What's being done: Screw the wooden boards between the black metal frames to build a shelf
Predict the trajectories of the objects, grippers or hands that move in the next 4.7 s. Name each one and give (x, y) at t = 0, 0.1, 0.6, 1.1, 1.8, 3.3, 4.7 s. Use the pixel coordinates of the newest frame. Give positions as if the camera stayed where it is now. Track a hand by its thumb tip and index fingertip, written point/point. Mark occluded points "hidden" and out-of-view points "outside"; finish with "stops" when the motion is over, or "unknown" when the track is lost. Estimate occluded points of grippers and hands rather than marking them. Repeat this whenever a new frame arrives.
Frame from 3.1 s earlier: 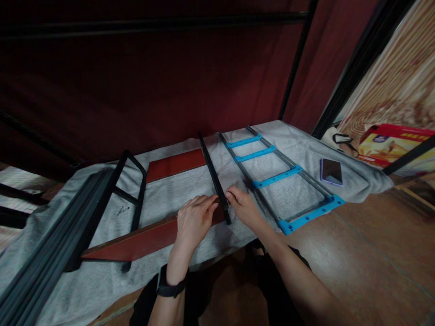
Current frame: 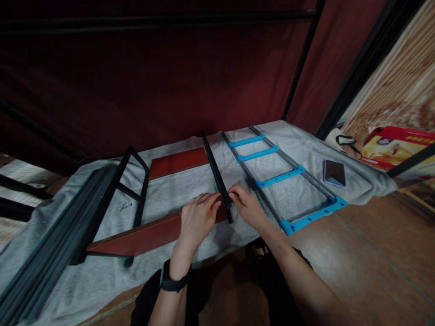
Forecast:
red-brown wooden board: (155, 235) (155, 235) (155, 234) (154, 235) (154, 235) (154, 242) (152, 248)
left hand: (218, 202)/(222, 196) (218, 202)/(222, 196) (218, 203)/(222, 196) (218, 204)/(221, 196) (217, 204)/(221, 196) (10, 271)/(13, 259) (81, 263)/(101, 255)
right hand: (230, 195)/(229, 199) (230, 193)/(230, 200) (231, 196)/(229, 198) (230, 195)/(230, 197) (230, 195)/(230, 199) (192, 240)/(180, 235) (98, 266)/(68, 267)

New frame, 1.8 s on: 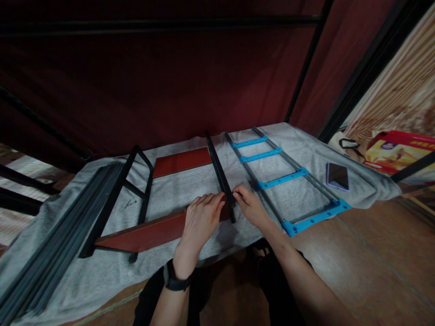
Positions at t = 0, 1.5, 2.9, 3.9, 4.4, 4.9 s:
red-brown wooden board: (160, 231) (160, 238) (158, 244) (163, 242) stops
left hand: (222, 203)/(225, 196) (26, 260)/(27, 249) (89, 257)/(108, 249) (127, 263)/(136, 255) (131, 259)/(136, 257) (133, 260)/(141, 254)
right hand: (234, 194)/(234, 199) (198, 237)/(186, 232) (106, 260)/(77, 259) (115, 251)/(90, 257) (115, 252)/(89, 258) (115, 251)/(94, 257)

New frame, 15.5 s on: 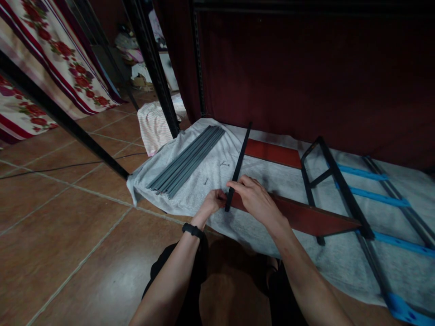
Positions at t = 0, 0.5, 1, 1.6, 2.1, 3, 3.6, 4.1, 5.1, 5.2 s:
small metal screw: (206, 181) (206, 181) (206, 181) (211, 180) (214, 179) (225, 178) stops
red-brown wooden board: (294, 216) (293, 214) (288, 210) (288, 212) (293, 212) (286, 208) stops
left hand: (224, 205)/(226, 202) (224, 204)/(227, 202) (225, 203)/(229, 200) (207, 183)/(208, 182) (214, 178)/(214, 181) (226, 181)/(226, 182) (225, 183)/(228, 184) stops
right hand: (242, 192)/(226, 187) (240, 193)/(226, 190) (237, 192)/(222, 188) (239, 191)/(225, 179) (241, 193)/(230, 174) (239, 190)/(228, 174) (240, 191)/(227, 176) (241, 191)/(227, 176) (240, 189)/(233, 185) (240, 189)/(233, 187)

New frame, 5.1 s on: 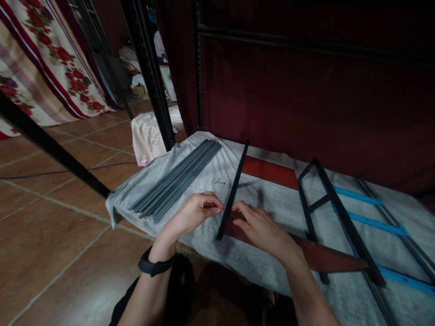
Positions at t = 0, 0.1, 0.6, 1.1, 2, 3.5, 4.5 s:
red-brown wooden board: (294, 250) (295, 250) (296, 251) (296, 251) (294, 251) (287, 252) (283, 252)

